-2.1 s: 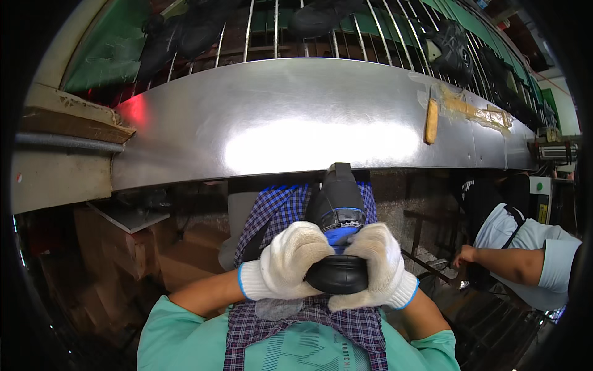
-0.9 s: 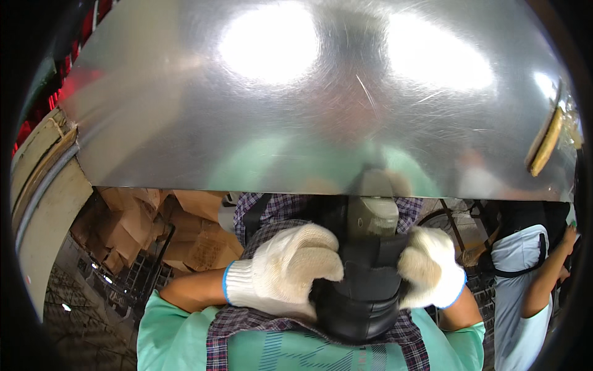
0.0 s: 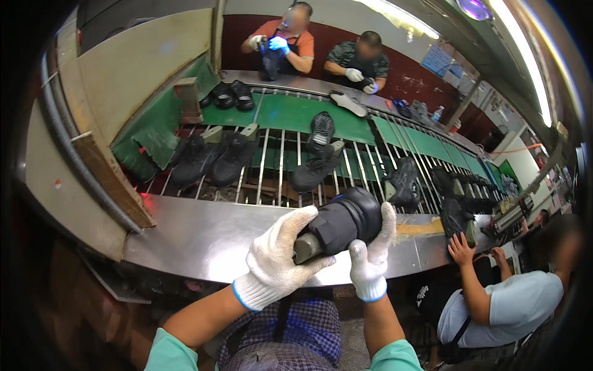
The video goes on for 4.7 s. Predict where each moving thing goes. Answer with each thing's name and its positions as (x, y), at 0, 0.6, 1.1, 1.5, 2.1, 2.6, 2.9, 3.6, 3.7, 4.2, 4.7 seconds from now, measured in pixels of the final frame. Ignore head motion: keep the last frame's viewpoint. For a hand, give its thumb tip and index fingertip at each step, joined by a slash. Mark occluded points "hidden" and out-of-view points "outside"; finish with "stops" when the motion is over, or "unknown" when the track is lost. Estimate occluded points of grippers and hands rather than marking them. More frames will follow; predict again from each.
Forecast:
black sneaker with attached sole: (338, 225) (340, 263) (331, 247) (236, 242) (253, 238) (256, 237) (254, 238) (244, 238) (245, 238) (244, 242) (254, 246)
knife with wooden handle: (375, 243) (375, 243) (375, 240) (375, 239) (239, 265) (249, 253) (256, 250) (237, 260) (234, 258) (232, 275) (248, 311)
left hand: (329, 261)/(312, 211) (370, 295)/(383, 278) (318, 282)/(326, 243) (213, 269)/(193, 254) (233, 272)/(233, 219) (233, 272)/(232, 224) (232, 272)/(233, 225) (228, 274)/(198, 219) (229, 274)/(204, 220) (231, 272)/(208, 229) (240, 295)/(213, 254)
right hand: (368, 233)/(382, 202) (389, 264)/(391, 248) (361, 233)/(359, 226) (375, 247)/(383, 236) (244, 270)/(236, 274) (247, 260)/(246, 261) (260, 267)/(272, 259) (244, 274)/(252, 260) (235, 265)/(248, 253) (236, 292)/(238, 261) (248, 327)/(252, 301)

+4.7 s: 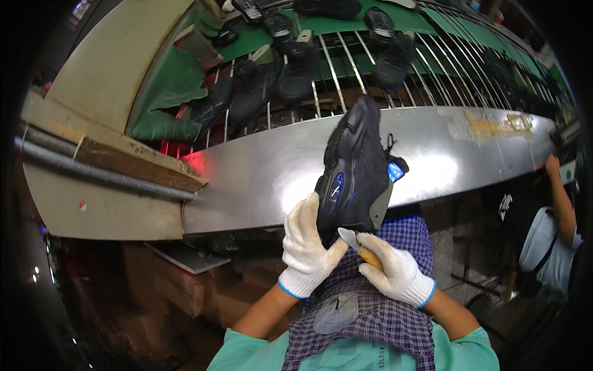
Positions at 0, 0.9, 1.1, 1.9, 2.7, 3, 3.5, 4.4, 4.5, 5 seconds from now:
black sneaker with attached sole: (355, 169) (351, 167) (347, 164) (344, 159) (348, 159) (346, 159) (354, 160) (347, 154) stops
knife with wooden handle: (365, 252) (358, 196) (363, 197) hidden (400, 159) (419, 150) (418, 147) (336, 192) (359, 172) (320, 192)
left hand: (347, 233)/(308, 195) (313, 188)/(309, 165) (347, 221)/(302, 181) (346, 200)/(296, 173) (339, 204)/(295, 169) (360, 151)/(337, 99) (326, 191)/(307, 110) (331, 179)/(312, 136) (330, 180)/(311, 135) (320, 184)/(307, 137)
right hand: (363, 270)/(364, 236) (359, 212)/(351, 178) (371, 211)/(361, 183) (352, 247)/(339, 219) (407, 169)/(408, 142) (416, 159)/(428, 139) (416, 155)/(417, 142) (340, 206)/(346, 183) (364, 190)/(369, 173) (324, 202)/(338, 194)

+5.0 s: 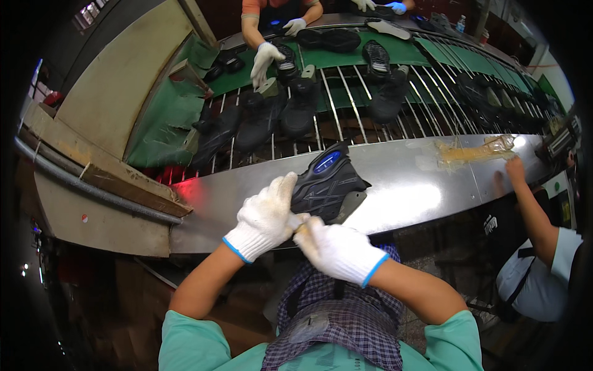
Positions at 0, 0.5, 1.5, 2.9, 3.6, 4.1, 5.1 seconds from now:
black sneaker with attached sole: (322, 193) (310, 216) (360, 213) (477, 151) (477, 151) (477, 151) hidden
knife with wooden handle: (300, 225) (437, 199) (411, 187) stops
left hand: (300, 218)/(289, 175) (330, 278)/(342, 263) (344, 225)/(352, 197) (252, 211)/(246, 199) (260, 213)/(255, 204) (267, 216)/(261, 209) (302, 92)/(295, 71)
right hand: (301, 235)/(316, 228) (386, 171)/(395, 158) (341, 237)/(351, 194) (421, 280)/(418, 284) (407, 253)/(408, 249) (327, 196)/(328, 192) (387, 80)/(384, 59)

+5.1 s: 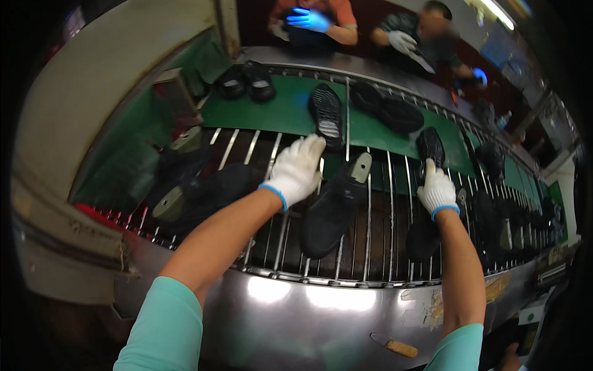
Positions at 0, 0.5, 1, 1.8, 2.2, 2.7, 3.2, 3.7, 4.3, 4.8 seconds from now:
black rubber sole: (431, 150) (440, 175) (277, 330) (278, 324) (278, 324) (278, 324) (278, 324) (278, 324) (276, 286) (295, 363)
black rubber sole: (326, 115) (331, 125) (183, 306) stops
black shoe upper on a last: (424, 234) (424, 234) (424, 234) (460, 251) outside outside outside outside outside outside
left hand: (318, 175)/(321, 143) (330, 151)/(319, 125) (197, 354)/(180, 344) outside outside outside outside outside (272, 240)/(261, 230) (286, 344)/(303, 325)
right hand: (423, 188)/(430, 160) (434, 194)/(456, 162) (299, 362)/(299, 347) (476, 251)/(460, 234) outside/(413, 329) outside outside/(276, 364) outside outside outside

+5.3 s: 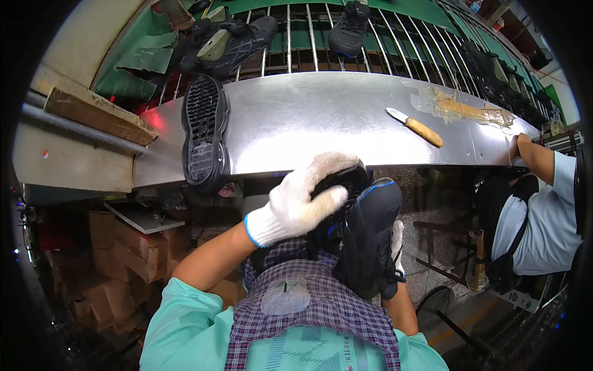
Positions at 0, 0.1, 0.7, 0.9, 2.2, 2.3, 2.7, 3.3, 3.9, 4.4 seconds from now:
black rubber sole: (335, 204) (334, 197) (316, 206) (311, 205) (289, 170) (290, 172) (283, 189) (275, 186) (285, 186) hidden
black shoe upper on a last: (369, 237) (367, 240) (350, 234) (350, 231) (281, 226) (281, 226) (270, 232) (267, 230) (266, 230) (329, 233)
left hand: (343, 202)/(347, 157) (349, 224)/(347, 161) (341, 244)/(347, 172) (335, 243)/(341, 175) (263, 190)/(257, 139) (263, 193)/(258, 143) (234, 199)/(240, 154) (228, 189)/(235, 151) (232, 186)/(241, 150) (332, 129)/(339, 117)
right hand: (390, 218)/(359, 210) (391, 221)/(360, 213) (372, 221)/(349, 210) (370, 221)/(349, 210) (327, 228)/(327, 177) (319, 214)/(321, 172) (305, 225)/(300, 176) (307, 230)/(293, 177) (310, 259)/(302, 216) (329, 210)/(337, 110)

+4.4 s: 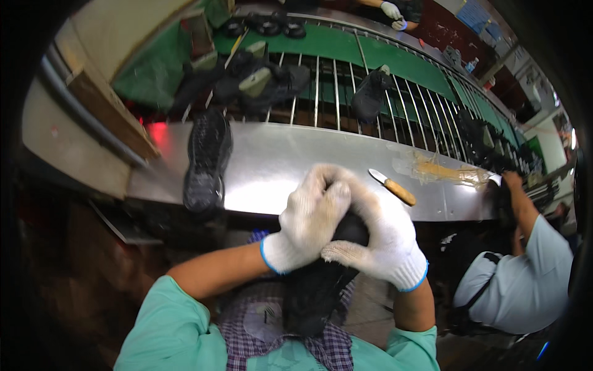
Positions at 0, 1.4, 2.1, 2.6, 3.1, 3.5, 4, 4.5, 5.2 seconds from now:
black rubber sole: hidden (338, 228) (326, 242) (324, 290) (303, 289) (306, 307) (297, 302) (316, 283) (316, 288)
black shoe upper on a last: (324, 274) (312, 282) (312, 287) (331, 258) (312, 261) (304, 262) (305, 244) (314, 241) (312, 259)
left hand: (339, 195)/(344, 184) (326, 238)/(324, 212) (309, 260)/(329, 218) (250, 255)/(284, 237) (327, 232)/(328, 244) (311, 209)/(315, 218) (297, 309)/(304, 267) (306, 295)/(305, 263) (302, 295)/(295, 253)
right hand: (326, 256)/(345, 180) (339, 245)/(341, 211) (346, 260)/(346, 218) (352, 328)/(402, 277) (309, 297)/(329, 256) (288, 335)/(300, 321) (297, 302)/(307, 290) (310, 304)/(331, 266) (318, 295)/(321, 253)

